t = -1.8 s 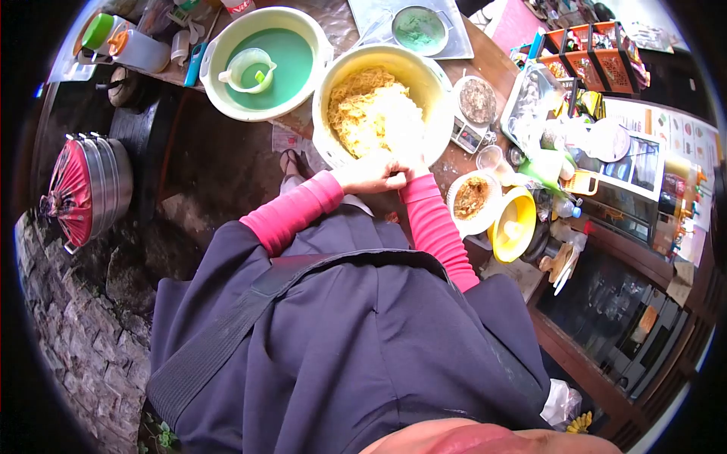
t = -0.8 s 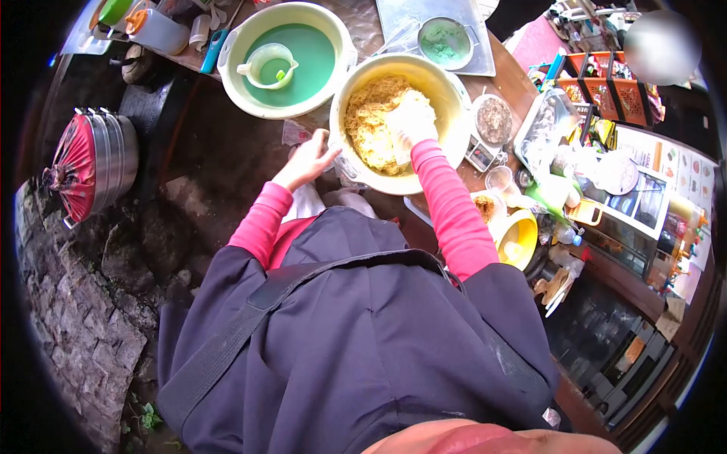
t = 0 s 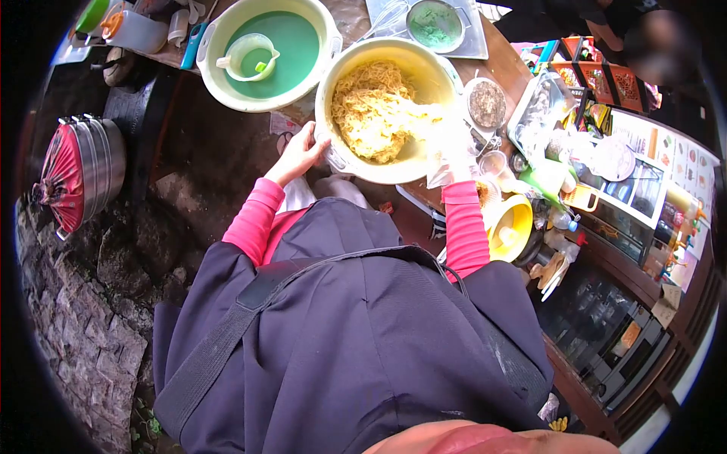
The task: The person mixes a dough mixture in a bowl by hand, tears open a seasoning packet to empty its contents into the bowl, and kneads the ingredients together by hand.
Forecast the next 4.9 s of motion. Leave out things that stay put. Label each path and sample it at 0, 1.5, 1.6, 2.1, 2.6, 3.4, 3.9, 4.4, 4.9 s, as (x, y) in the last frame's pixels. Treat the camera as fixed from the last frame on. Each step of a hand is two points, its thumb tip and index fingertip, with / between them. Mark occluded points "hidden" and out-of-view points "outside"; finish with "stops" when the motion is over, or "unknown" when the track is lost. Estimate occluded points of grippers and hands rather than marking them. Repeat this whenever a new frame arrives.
yellow dough mixture: (376, 111) (376, 116) (376, 118) (378, 118) (370, 123) (370, 124) (380, 112) (384, 132) (383, 138)
left hand: (330, 137)/(326, 129) (327, 135)/(325, 129) (328, 135)/(325, 129) (328, 135)/(325, 128) (327, 134)/(325, 130) (326, 135)/(325, 132) (328, 129)/(320, 119) (326, 120)/(321, 114) (327, 121)/(320, 116)
right hand: (421, 127)/(433, 107) (401, 118)/(396, 112) (408, 122)/(403, 113) (357, 125)/(355, 117) (386, 108)/(387, 95) (384, 106)/(385, 94) (383, 57)/(383, 53) (358, 130)/(360, 123) (406, 140)/(397, 129)

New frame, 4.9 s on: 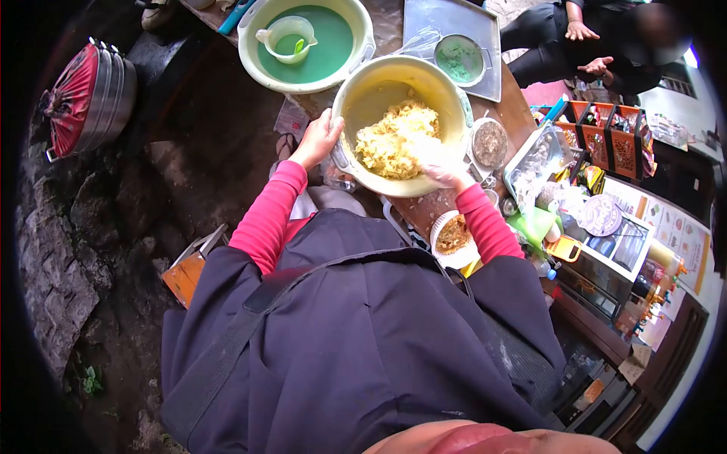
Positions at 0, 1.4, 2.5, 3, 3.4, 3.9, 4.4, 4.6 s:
yellow dough mixture: (396, 138) (410, 136) (413, 122) (403, 122) stops
right hand: (412, 154)/(406, 142) (417, 144)/(421, 134) (403, 144)/(403, 139) (423, 116)/(422, 105) (411, 126)/(417, 123) (395, 122)/(398, 124) (444, 128)/(442, 130) (448, 115)/(444, 118)

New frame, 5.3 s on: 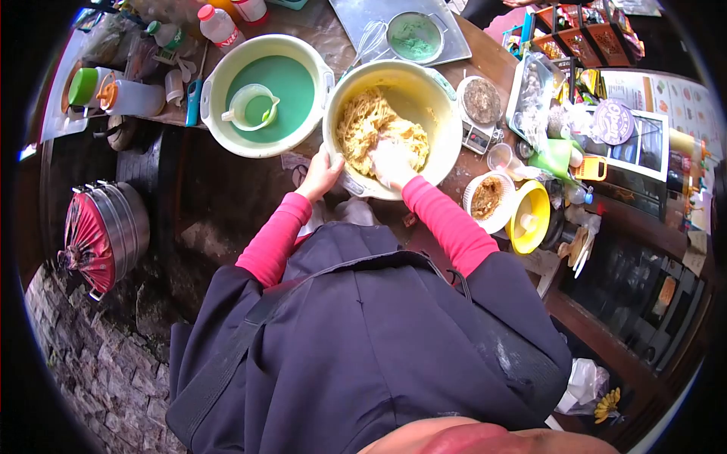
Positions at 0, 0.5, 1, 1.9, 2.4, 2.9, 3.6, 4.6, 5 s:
left hand: (344, 154)/(337, 138) (342, 153)/(335, 137) (340, 150)/(337, 138) (340, 150)/(341, 145) (343, 145)/(348, 132) (344, 153)/(347, 148) (343, 153)/(346, 148) (343, 150)/(345, 143) (342, 150)/(343, 142)
right hand: (376, 157)/(373, 151) (417, 126)/(414, 117) (352, 113)/(353, 112) (410, 116)/(411, 119) (417, 156)/(413, 160) (414, 133)/(400, 129) (369, 121)/(376, 111) (363, 141)/(365, 137) (377, 139)/(381, 131)

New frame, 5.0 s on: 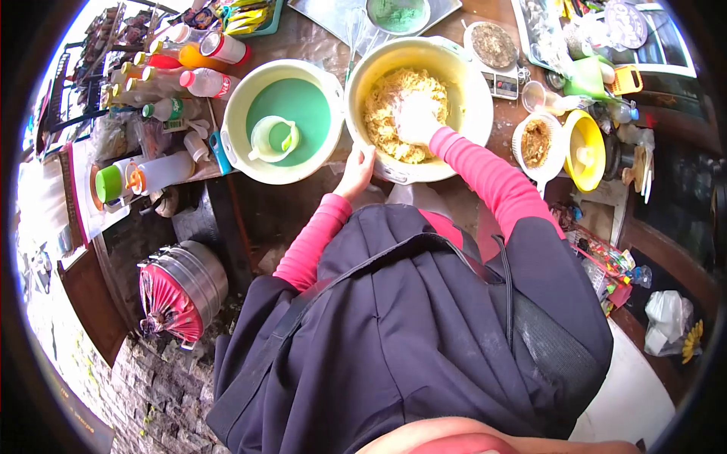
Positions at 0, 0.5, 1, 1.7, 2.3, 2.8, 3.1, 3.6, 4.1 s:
yellow dough mixture: (402, 113) (405, 120) (403, 122) (401, 123) (406, 122) (406, 123) (403, 122) (400, 122) (405, 129)
right hand: (404, 121)/(406, 112) (459, 102)/(456, 89) (387, 93)/(384, 84) (409, 120)/(412, 116) (438, 89)/(436, 81) (439, 117)/(443, 108) (403, 125)/(414, 110) (427, 101)/(420, 90) (358, 118)/(359, 110)

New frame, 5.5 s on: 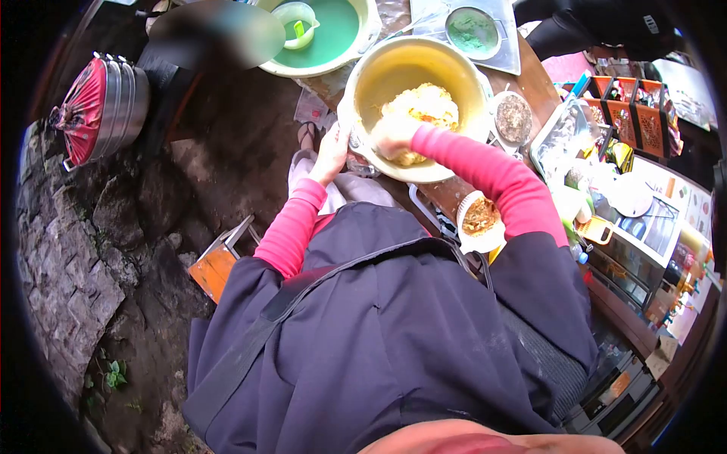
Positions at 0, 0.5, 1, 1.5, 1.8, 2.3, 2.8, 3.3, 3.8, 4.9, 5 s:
yellow dough mixture: (420, 118) (433, 113) (431, 113) (433, 106) stops
left hand: (348, 122)/(355, 120) (349, 122)/(358, 123) (350, 128)/(358, 126) (352, 127)/(361, 126) (353, 128)/(359, 131) (380, 144)/(368, 140) (421, 156)/(417, 137) (404, 167)/(401, 158) (402, 168)/(405, 165) (386, 153)/(390, 149) (371, 136)/(374, 132)
right hand: (386, 143)/(389, 140) (428, 116)/(428, 110) (386, 130)/(391, 126) (449, 117)/(450, 117) (441, 115)/(445, 109) (468, 136)/(478, 129) (432, 138)/(436, 129) (444, 148)/(445, 143) (418, 141)/(419, 132) (436, 121)/(444, 116) (426, 109)/(434, 104)

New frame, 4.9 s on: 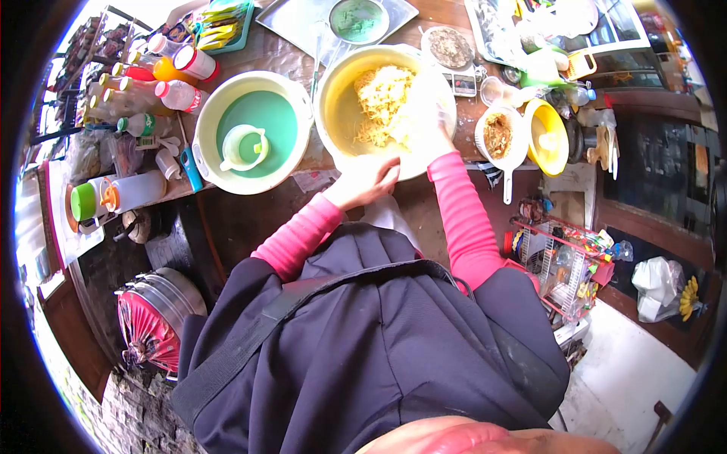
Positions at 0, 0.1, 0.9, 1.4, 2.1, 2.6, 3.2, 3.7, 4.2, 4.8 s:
left hand: (399, 172)/(398, 166) (378, 170)/(377, 164) (411, 152)/(400, 140) (438, 150)/(426, 143) (422, 142)/(411, 136) (414, 160)/(400, 151) stops
right hand: (404, 113)/(406, 104) (389, 110)/(390, 101) (405, 134)/(400, 130) (414, 135)/(408, 133) (421, 149)/(416, 150) (425, 83)/(424, 83) (417, 93)/(421, 82) (419, 92)/(418, 89) (430, 93)/(427, 91) (461, 98)/(456, 96)

